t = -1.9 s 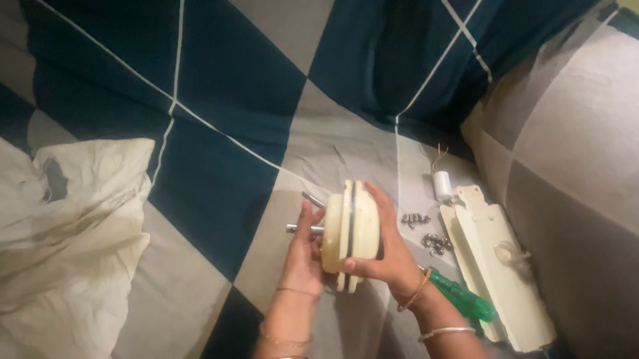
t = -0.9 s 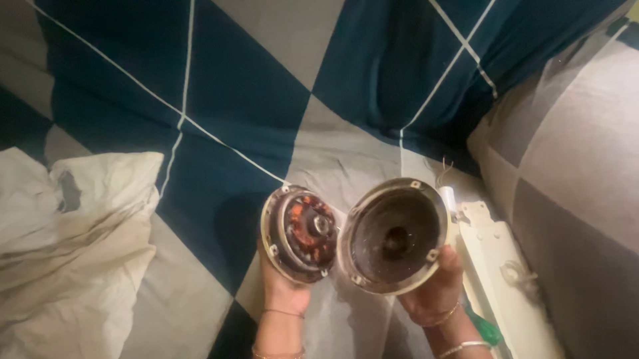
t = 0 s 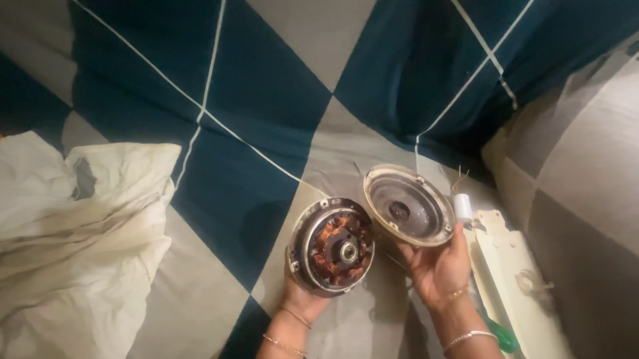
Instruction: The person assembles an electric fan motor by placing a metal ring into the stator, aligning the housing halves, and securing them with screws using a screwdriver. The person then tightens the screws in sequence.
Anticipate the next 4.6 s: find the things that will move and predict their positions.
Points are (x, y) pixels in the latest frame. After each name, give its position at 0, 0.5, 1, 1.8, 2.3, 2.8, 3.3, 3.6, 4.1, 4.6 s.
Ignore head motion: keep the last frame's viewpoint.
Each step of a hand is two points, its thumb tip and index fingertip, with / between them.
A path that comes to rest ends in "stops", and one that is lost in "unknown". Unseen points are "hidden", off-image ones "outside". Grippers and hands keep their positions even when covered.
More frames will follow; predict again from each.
motor housing half with copper-wound stator: (332, 247) (331, 248) (333, 238) (321, 235) (277, 229) (247, 226) (263, 228) (265, 224) (324, 235) (339, 233)
cream bowl-shaped motor cover: (408, 206) (401, 191) (411, 189) stops
metal rotor ring: (336, 248) (335, 250) (337, 241) (352, 233) (392, 228) (380, 218) (333, 162) (333, 185) stops
left hand: (299, 236)/(329, 225) (300, 242)/(327, 229) (298, 234)/(328, 225) (292, 227)/(325, 216) (249, 227)/(275, 206) (218, 223)/(241, 204) (241, 225)/(265, 204) (239, 225)/(267, 205) (295, 233)/(310, 212) (307, 220)/(331, 213)
right hand: (462, 222)/(425, 204) (421, 217)/(433, 207) (343, 244)/(410, 195) (334, 276)/(382, 182) (453, 219)/(375, 193) (384, 223)/(386, 175) (310, 182)/(338, 121) (312, 200)/(334, 160) (331, 272)/(380, 208) (357, 290)/(380, 206)

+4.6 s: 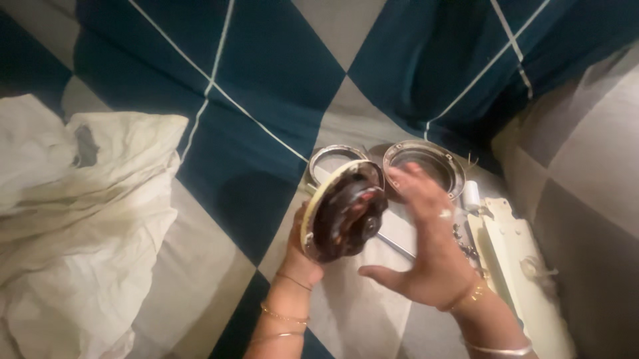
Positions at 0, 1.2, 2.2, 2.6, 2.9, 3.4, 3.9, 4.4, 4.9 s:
left hand: (312, 197)/(337, 190) (314, 190)/(347, 175) (313, 195)/(345, 182) (313, 196)/(346, 186) (310, 196)/(349, 186) (312, 194)/(342, 183) (309, 198)/(335, 185) stops
right hand: (366, 267)/(403, 179) (341, 239)/(381, 165) (369, 244)/(355, 178) (351, 234)/(376, 162) (337, 238)/(378, 171) (409, 198)/(436, 146) (499, 206)/(464, 189) (389, 262)/(377, 255) (400, 245)/(394, 240)

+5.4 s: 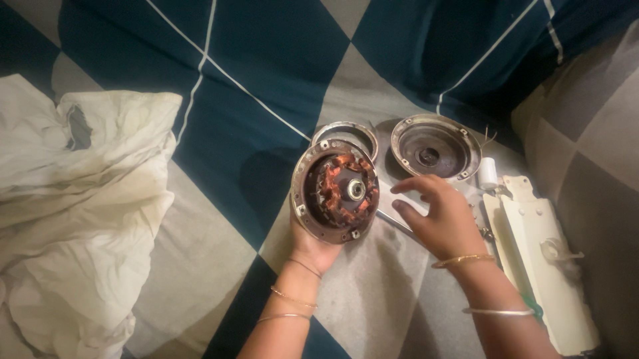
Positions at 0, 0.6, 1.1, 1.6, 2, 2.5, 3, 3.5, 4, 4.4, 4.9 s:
motor housing half with copper-wound stator: (335, 190) (300, 183) (299, 181) (299, 181) (297, 181) (298, 180) (297, 182) (299, 180) (294, 179) (293, 182) (296, 186)
metal rotor ring: (345, 142) (345, 142) (345, 142) (345, 142) (345, 142) (345, 142) (345, 142) (345, 142) (343, 143) (341, 143) (416, 126)
left hand: (302, 181)/(335, 168) (273, 180)/(295, 160) (265, 182)/(291, 160) (268, 184)/(290, 162) (264, 181)/(291, 160) (267, 180)/(291, 158) (266, 185)/(293, 162) (268, 187)/(294, 165) (267, 193)/(292, 173) (265, 193)/(291, 172) (271, 191)/(290, 170)
right hand: (398, 203)/(398, 189) (425, 183)/(422, 173) (378, 211)/(386, 177) (358, 225)/(360, 181) (385, 209)/(377, 188) (399, 195)/(387, 173) (410, 178)/(401, 160) (389, 199)/(394, 170) (348, 182)/(365, 116) (331, 160)/(348, 106) (487, 126)/(399, 117)

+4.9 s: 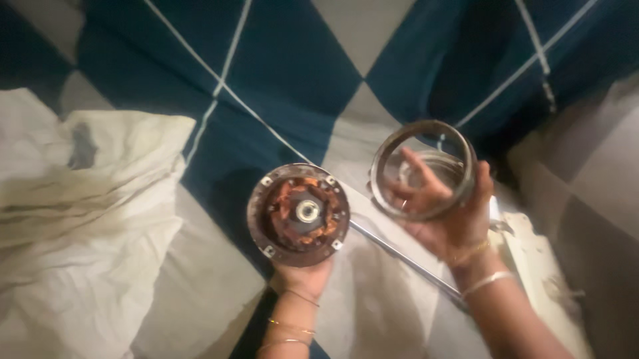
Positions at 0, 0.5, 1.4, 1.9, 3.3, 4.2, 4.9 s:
motor housing half with copper-wound stator: (299, 214) (293, 209) (291, 210) (301, 208) (306, 191) (321, 166) (321, 166)
metal rotor ring: (423, 171) (465, 196) (436, 197) (434, 199) (420, 213) (420, 198) (411, 207)
left hand: (274, 218)/(293, 198) (270, 216)/(287, 195) (267, 213)/(289, 194) (271, 208)/(289, 189) (279, 192)/(305, 203) (434, 231)/(428, 217) (453, 244)/(441, 229)
right hand: (486, 167)/(400, 151) (536, 207)/(436, 165) (387, 248)/(491, 166) (378, 250)/(483, 176) (495, 220)/(386, 169) (460, 231)/(412, 166) (475, 231)/(387, 174)

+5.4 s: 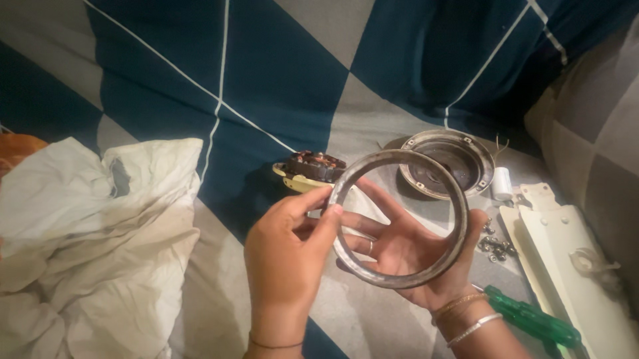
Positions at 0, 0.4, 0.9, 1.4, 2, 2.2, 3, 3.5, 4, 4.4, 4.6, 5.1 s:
motor housing half with copper-wound stator: (310, 172) (310, 172) (314, 174) (310, 179) (354, 205) (363, 207) (361, 211) (360, 211) (361, 211) (358, 210) (360, 207) (364, 209)
metal rotor ring: (397, 218) (396, 214) (396, 195) (399, 195) (417, 189) (441, 183) (376, 205) (368, 209) (368, 210) (366, 208) (366, 207) (372, 208)
left hand: (334, 212)/(326, 191) (309, 199)/(315, 187) (303, 190)/(300, 183) (322, 183)/(279, 169) (324, 195)/(332, 180) (331, 197)/(345, 183) (311, 195)/(332, 179) (310, 197)/(331, 181) (341, 197)/(339, 182) (345, 194)/(335, 181) (347, 192)/(339, 180) (351, 192)/(336, 173)
right hand: (489, 208)/(360, 187) (478, 206)/(364, 179) (424, 212)/(402, 166) (427, 209)/(404, 166) (453, 203)/(415, 162) (465, 206)/(442, 153) (361, 246)/(399, 160) (353, 250)/(397, 162) (349, 251)/(392, 163) (355, 237)/(396, 163) (369, 221)/(386, 170) (442, 183)/(461, 154)

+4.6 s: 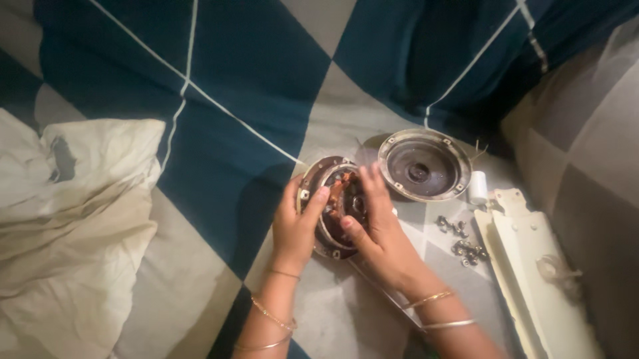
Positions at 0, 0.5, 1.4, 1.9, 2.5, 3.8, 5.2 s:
motor housing half with copper-wound stator: (335, 205) (339, 208) (340, 207) (339, 207) (340, 208) (331, 177) (342, 207)
cream bowl-shaped motor cover: (424, 166) (424, 166) (427, 166) (427, 165) (428, 159) (444, 186) (405, 194)
metal rotor ring: (341, 205) (348, 206) (346, 207) (346, 207) (347, 207) (342, 176) (347, 205)
left hand: (323, 189)/(315, 175) (327, 189)/(312, 168) (307, 184)/(312, 174) (304, 183)/(314, 174) (316, 185)/(316, 176) (360, 185)/(372, 176) (276, 183)/(313, 162)
right hand: (345, 220)/(365, 167) (420, 183)/(440, 155) (448, 187)/(461, 179) (447, 191)/(454, 180) (443, 192)/(463, 183) (542, 194)/(440, 156) (403, 207)/(422, 147)

